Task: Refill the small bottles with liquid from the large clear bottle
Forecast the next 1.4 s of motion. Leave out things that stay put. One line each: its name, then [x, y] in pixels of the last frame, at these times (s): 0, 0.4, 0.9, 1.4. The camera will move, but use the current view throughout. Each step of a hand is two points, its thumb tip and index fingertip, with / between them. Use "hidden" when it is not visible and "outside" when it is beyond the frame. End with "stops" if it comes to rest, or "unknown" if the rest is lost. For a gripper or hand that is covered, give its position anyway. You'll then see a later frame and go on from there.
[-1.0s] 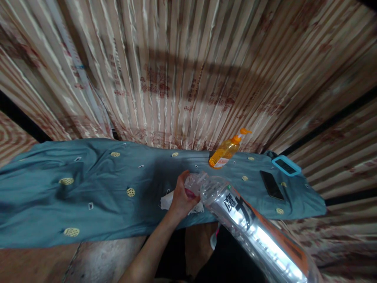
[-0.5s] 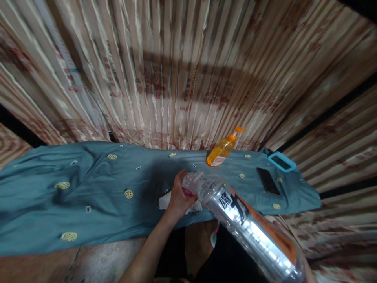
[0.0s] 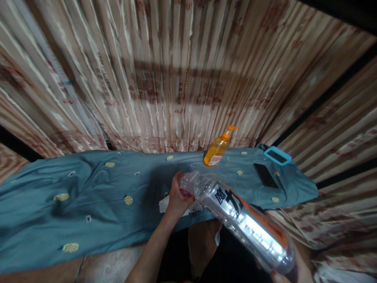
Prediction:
left hand: [196, 194]/[182, 173] [196, 193]/[180, 170] [196, 192]/[175, 167] [197, 193]/[176, 167]
right hand: [274, 264]/[269, 217] [267, 261]/[270, 218] [265, 262]/[274, 221] [263, 260]/[272, 221]

